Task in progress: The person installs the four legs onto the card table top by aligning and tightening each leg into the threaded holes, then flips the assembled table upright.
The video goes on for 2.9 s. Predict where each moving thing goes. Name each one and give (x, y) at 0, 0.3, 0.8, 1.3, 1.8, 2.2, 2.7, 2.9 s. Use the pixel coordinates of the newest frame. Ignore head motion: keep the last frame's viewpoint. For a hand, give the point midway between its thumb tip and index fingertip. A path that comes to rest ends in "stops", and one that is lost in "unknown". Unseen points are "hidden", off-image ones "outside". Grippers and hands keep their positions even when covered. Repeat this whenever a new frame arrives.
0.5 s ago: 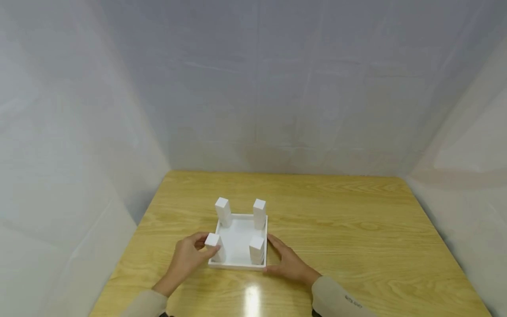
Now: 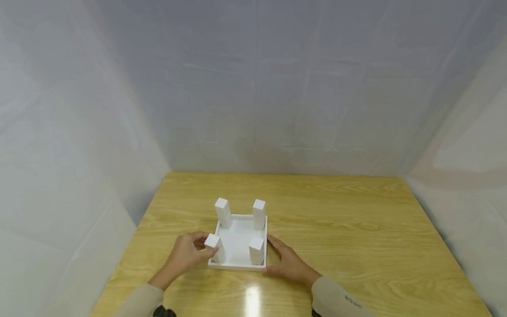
white square table leg: (215, 247) (215, 248) (215, 248) (215, 248) (215, 248) (215, 248) (216, 243) (215, 236)
left hand: (210, 240) (210, 240) (211, 241) (208, 240) (207, 251) (211, 252) (210, 249) (207, 247)

